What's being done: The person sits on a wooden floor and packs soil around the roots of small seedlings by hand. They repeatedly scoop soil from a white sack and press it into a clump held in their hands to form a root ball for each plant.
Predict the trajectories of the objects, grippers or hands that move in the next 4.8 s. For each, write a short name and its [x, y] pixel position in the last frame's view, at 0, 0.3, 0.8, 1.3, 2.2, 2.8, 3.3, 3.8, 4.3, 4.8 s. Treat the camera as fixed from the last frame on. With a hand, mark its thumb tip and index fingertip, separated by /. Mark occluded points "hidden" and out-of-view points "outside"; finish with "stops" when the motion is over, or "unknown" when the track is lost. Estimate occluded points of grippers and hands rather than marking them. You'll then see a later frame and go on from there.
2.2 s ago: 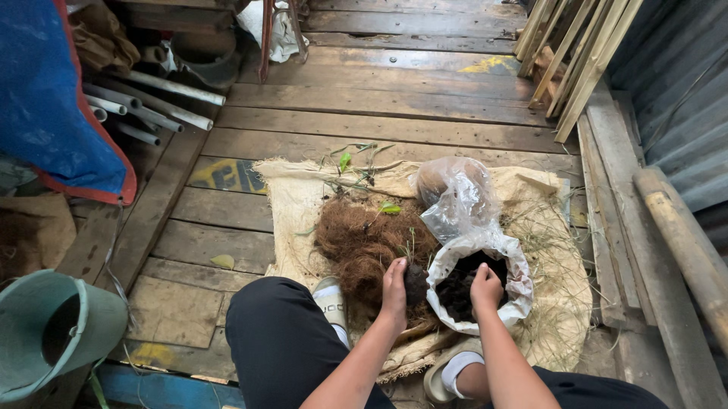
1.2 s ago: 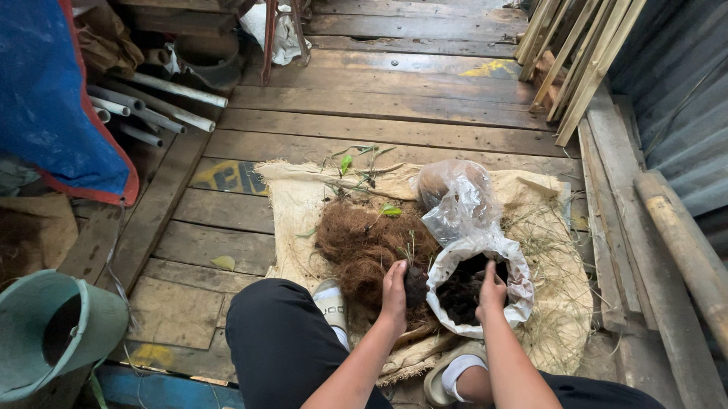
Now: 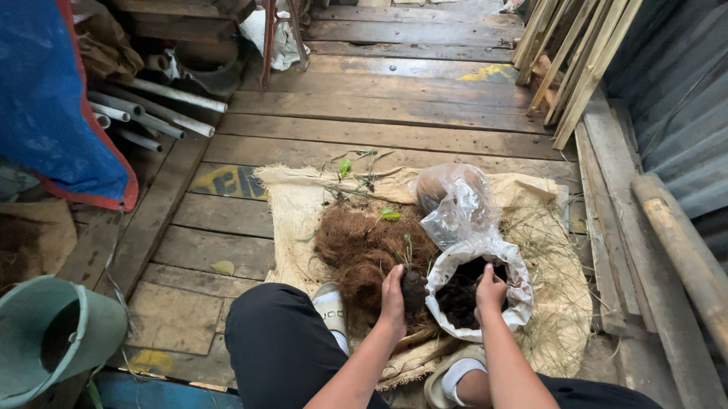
right hand: [490, 260]/[478, 275] [491, 251]/[478, 265] [469, 267]/[465, 269] [472, 269]/[471, 267] [482, 261]/[471, 271] [483, 270]/[470, 271] [466, 272]/[469, 271] [471, 271]/[476, 272] [496, 267]/[480, 279] [495, 258]/[484, 274]

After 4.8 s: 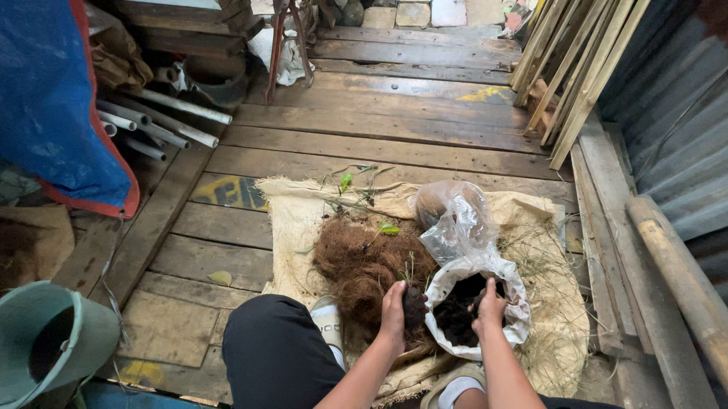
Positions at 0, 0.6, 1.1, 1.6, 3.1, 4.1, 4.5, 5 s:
seedling with dark soil root ball: [413, 306] [412, 307] [413, 306] [413, 307] [396, 282] [373, 240] [382, 247] [381, 240]
left hand: [402, 282]/[413, 290] [401, 282]/[411, 290] [401, 283]/[414, 292] [402, 283]/[414, 291] [379, 260]/[399, 266] [354, 206]/[378, 215] [364, 215]/[389, 221] [361, 209]/[386, 214]
right hand: [492, 273]/[482, 288] [480, 280]/[479, 284] [472, 284]/[476, 282] [490, 279]/[470, 286] [458, 285]/[459, 287] [454, 288]/[455, 284] [452, 292]/[450, 285] [449, 291]/[445, 288]

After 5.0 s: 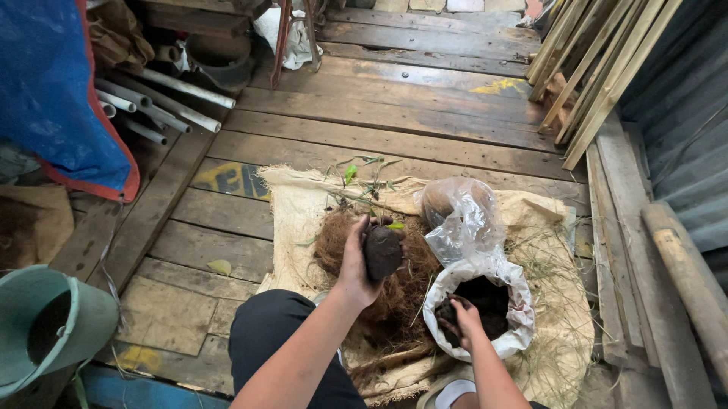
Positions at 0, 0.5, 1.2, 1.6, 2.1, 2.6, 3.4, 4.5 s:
seedling with dark soil root ball: [382, 251] [412, 236] [407, 232] [373, 252] [400, 247] [415, 275] [439, 298] [454, 302]
left hand: [363, 217]/[390, 223] [393, 202]/[417, 206] [388, 196]/[412, 206] [342, 221]/[373, 230] [406, 239]/[398, 230] [381, 244]/[412, 251] [407, 300]/[450, 264] [471, 306]/[467, 292]
right hand: [452, 296]/[447, 293] [450, 296]/[446, 293] [436, 301]/[434, 300] [432, 241]/[421, 256] [460, 234]/[438, 251] [451, 291]/[441, 298] [476, 296]/[459, 250] [541, 306]/[512, 253]

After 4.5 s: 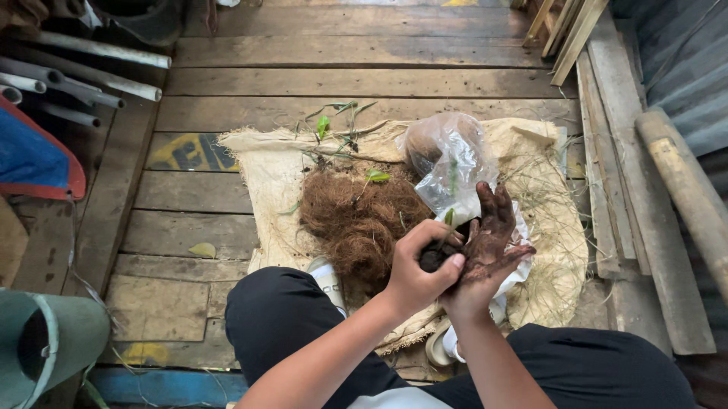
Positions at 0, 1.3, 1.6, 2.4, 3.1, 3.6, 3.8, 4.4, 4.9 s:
seedling with dark soil root ball: [439, 257] [448, 270] [446, 266] [439, 265] [437, 266] [430, 260] [426, 258] [418, 226] [413, 250]
left hand: [458, 259]/[452, 243] [426, 248]/[451, 252] [425, 243]/[443, 254] [452, 267]/[450, 252] [435, 267]/[447, 248] [404, 249]/[434, 223] [387, 223]/[416, 209] [416, 218]/[417, 200] [390, 236]/[412, 223]
right hand: [535, 250]/[499, 192] [543, 284]/[506, 216] [470, 288]/[462, 219] [521, 267]/[507, 206] [516, 234]/[465, 202] [480, 219]/[427, 214] [479, 222]/[422, 225] [442, 230]/[441, 196] [426, 258]/[429, 233]

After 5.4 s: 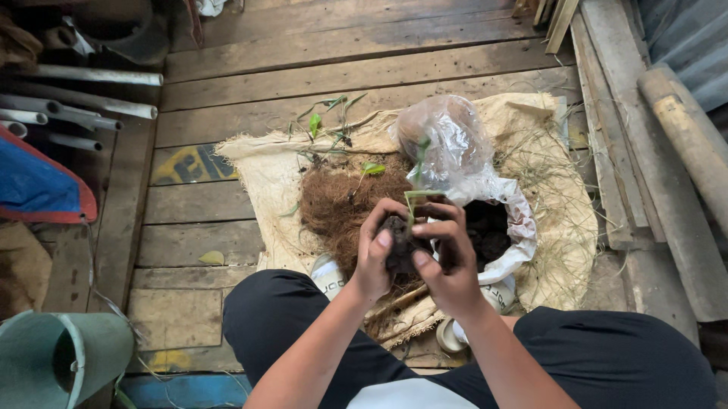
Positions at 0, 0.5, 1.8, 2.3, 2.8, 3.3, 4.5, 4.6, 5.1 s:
seedling with dark soil root ball: [404, 244] [417, 224] [437, 234] [432, 244] [423, 255] [420, 257] [423, 247] stops
left hand: [386, 236]/[405, 218] [403, 216]/[405, 200] [416, 230]/[424, 190] [413, 232]/[434, 196] [402, 230]/[419, 197] [403, 240]/[419, 200] [400, 228]/[421, 216] [404, 222]/[423, 222] [410, 227]/[428, 228]
right hand: [417, 253]/[419, 232] [449, 213]/[434, 196] [433, 239]/[436, 213] [428, 255]/[428, 220] [411, 262]/[411, 227] [429, 244]/[413, 230] [457, 207]/[432, 198] stops

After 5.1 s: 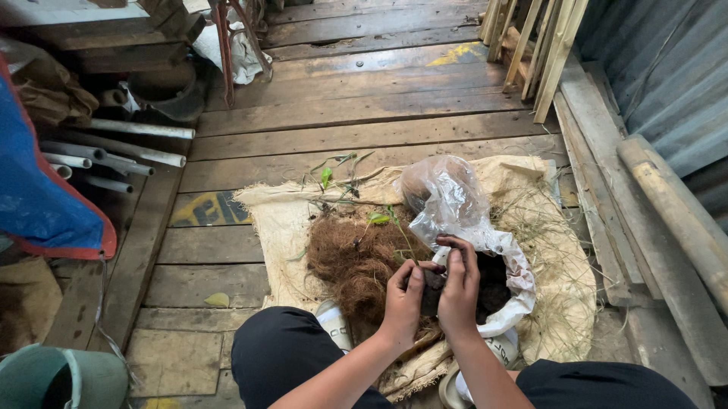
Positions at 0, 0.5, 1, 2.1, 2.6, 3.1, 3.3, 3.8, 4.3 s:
seedling with dark soil root ball: [431, 291] [412, 286] [413, 290] [430, 274] [430, 273] [428, 272] [433, 274] stops
left hand: [420, 268]/[435, 271] [419, 277]/[417, 272] [425, 283]/[420, 279] [423, 274]/[431, 261] [415, 275]/[423, 260] [415, 275]/[415, 236] [421, 278]/[425, 242] [423, 275]/[427, 235] [425, 277]/[430, 236]
right hand: [457, 252]/[440, 243] [445, 257]/[427, 246] [443, 260]/[421, 251] [464, 261]/[437, 244] [472, 264]/[431, 251] [463, 272]/[431, 248] [469, 263]/[435, 248] [492, 262]/[442, 249] [462, 261]/[440, 250]

